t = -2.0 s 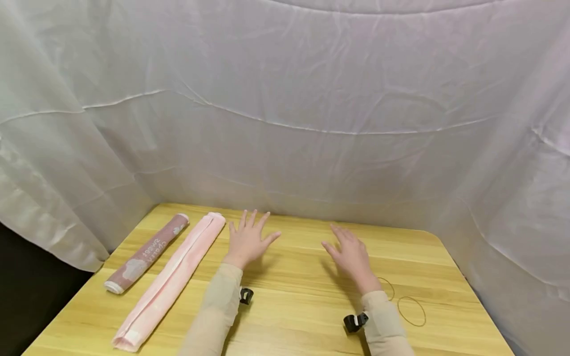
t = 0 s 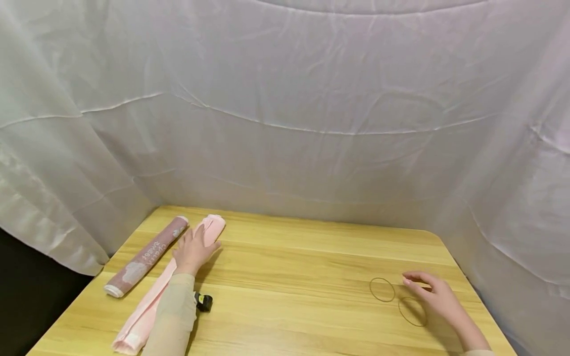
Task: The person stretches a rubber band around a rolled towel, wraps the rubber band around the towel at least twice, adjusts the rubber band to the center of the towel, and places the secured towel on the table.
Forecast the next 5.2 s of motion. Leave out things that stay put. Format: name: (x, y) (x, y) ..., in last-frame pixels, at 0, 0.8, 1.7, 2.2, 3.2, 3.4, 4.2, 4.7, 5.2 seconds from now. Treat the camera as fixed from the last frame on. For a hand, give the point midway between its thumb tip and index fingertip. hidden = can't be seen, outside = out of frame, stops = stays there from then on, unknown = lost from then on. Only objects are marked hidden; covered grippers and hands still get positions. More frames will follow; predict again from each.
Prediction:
light pink rolled towel: (169, 275) (170, 274) (172, 278) (179, 275) (199, 265) (201, 265) (213, 261) (221, 260) (231, 262)
thin brown rubber band: (412, 311) (412, 311) (412, 315) (414, 315) (412, 311) (408, 300) (389, 271) (377, 267) (354, 256)
left hand: (213, 233) (215, 241) (216, 242) (224, 238) (249, 230) (252, 230) (266, 228) (274, 228) (281, 227)
right hand: (406, 276) (413, 294) (412, 306) (414, 302) (417, 291) (419, 286) (396, 264) (382, 255) (357, 247)

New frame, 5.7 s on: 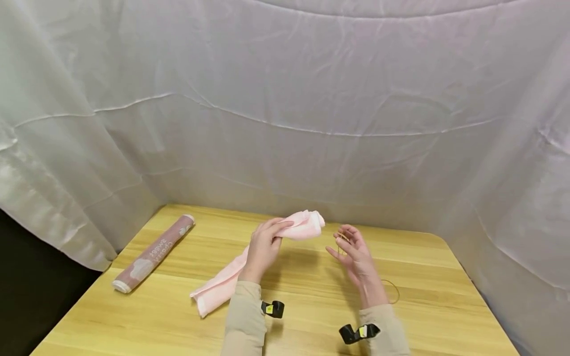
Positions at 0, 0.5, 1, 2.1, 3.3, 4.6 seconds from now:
light pink rolled towel: (242, 261) (251, 262) (261, 263) (267, 271) (294, 276) (289, 273)
thin brown rubber band: (342, 243) (329, 239) (332, 236) (326, 239) (316, 242) (296, 237)
left hand: (289, 228) (299, 230) (311, 239) (321, 246) (316, 237) (285, 226)
right hand: (341, 233) (333, 228) (335, 227) (325, 236) (320, 245) (329, 247)

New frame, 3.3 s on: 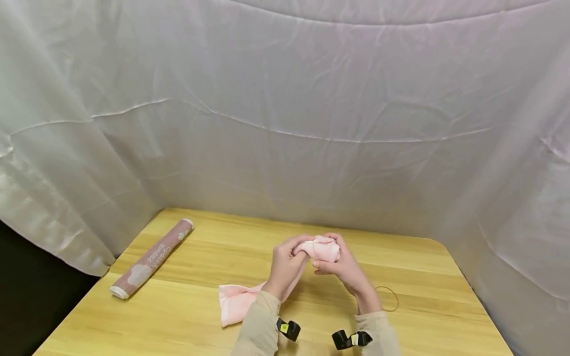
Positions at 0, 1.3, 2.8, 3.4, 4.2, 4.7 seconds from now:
light pink rolled towel: (292, 283) (287, 280) (283, 288) stops
thin brown rubber band: (314, 248) (295, 243) (320, 254) (314, 254) stops
left hand: (314, 243) (284, 232) (310, 251) (312, 256) (306, 253) (308, 249)
right hand: (319, 252) (327, 254) (326, 241) (313, 253) (315, 256) (321, 247)

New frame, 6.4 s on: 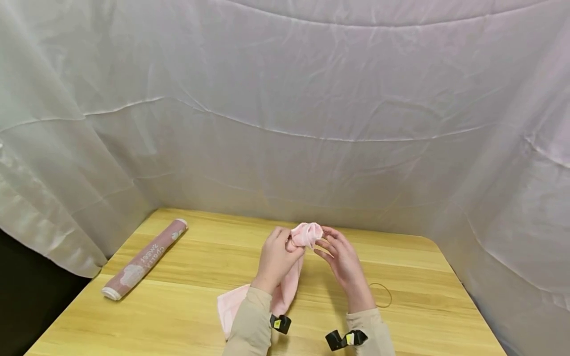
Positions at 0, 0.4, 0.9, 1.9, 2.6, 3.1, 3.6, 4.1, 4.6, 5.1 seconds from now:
light pink rolled towel: (290, 283) (305, 280) (320, 256) (325, 237) (331, 244) (322, 243) (337, 255) (338, 257) (340, 262) (352, 267)
thin brown rubber band: (293, 240) (298, 238) (298, 234) (280, 227) (285, 232) (289, 232) (299, 237) (301, 238) (307, 241) (321, 255)
left hand: (301, 242) (299, 237) (293, 226) (276, 226) (281, 229) (284, 229) (293, 231) (297, 234) (299, 235) (310, 257)
right hand: (325, 234) (303, 252) (318, 248) (329, 245) (348, 247) (322, 236) (302, 240) (306, 239) (310, 244) (322, 246)

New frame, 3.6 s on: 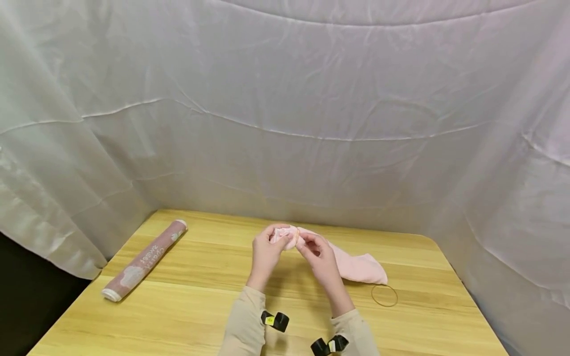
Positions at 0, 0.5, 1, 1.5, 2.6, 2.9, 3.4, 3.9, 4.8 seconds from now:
light pink rolled towel: (336, 254) (337, 257) (339, 261) (350, 266) (340, 262) (331, 258) (327, 249) (328, 239) (322, 239)
thin brown rubber band: (297, 236) (300, 238) (305, 240) (320, 255) (310, 251) (310, 247) (316, 245) (318, 246) (308, 247)
left hand: (292, 231) (296, 233) (298, 234) (309, 257) (288, 234) (289, 234) (291, 238) (309, 246) (308, 258)
right hand: (300, 240) (304, 239) (309, 244) (321, 245) (311, 247) (311, 246) (321, 244) (329, 237) (323, 236)

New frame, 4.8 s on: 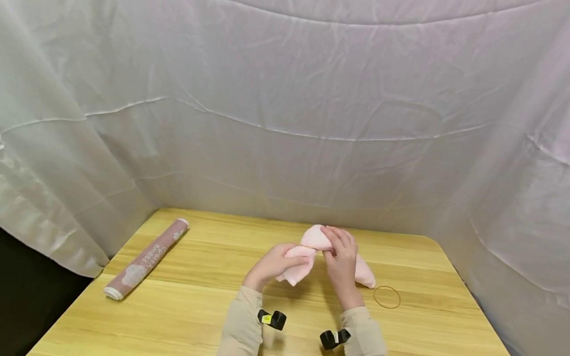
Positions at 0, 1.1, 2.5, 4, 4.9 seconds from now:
light pink rolled towel: (324, 239) (308, 234) (309, 243) (316, 240) (328, 250)
thin brown rubber band: (310, 247) (298, 240) (303, 245) (315, 242) (329, 241)
left hand: (310, 259) (296, 240) (301, 244) (308, 244) (321, 253)
right hand: (325, 237) (303, 245) (305, 252) (320, 245) (335, 240)

